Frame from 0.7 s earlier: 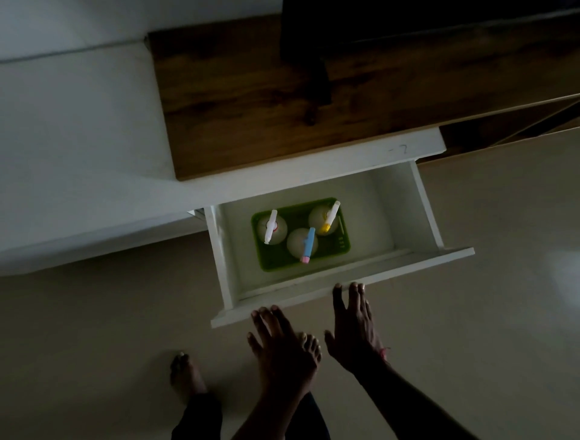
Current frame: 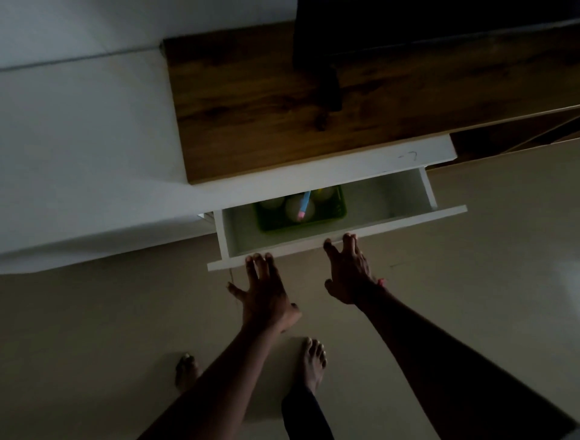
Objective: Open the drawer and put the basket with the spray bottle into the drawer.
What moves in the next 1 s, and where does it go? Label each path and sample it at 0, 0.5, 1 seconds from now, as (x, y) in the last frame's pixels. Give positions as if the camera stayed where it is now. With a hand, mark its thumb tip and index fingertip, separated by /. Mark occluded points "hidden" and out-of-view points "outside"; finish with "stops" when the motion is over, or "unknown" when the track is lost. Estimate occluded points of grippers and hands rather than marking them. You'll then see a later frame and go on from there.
white drawer: (335, 225) (329, 205) (330, 195)
left hand: (294, 306)/(266, 251) (283, 270)/(262, 219) (291, 248)/(262, 212)
right hand: (327, 280)/(327, 235) (322, 246)/(320, 201) (287, 243)/(307, 196)

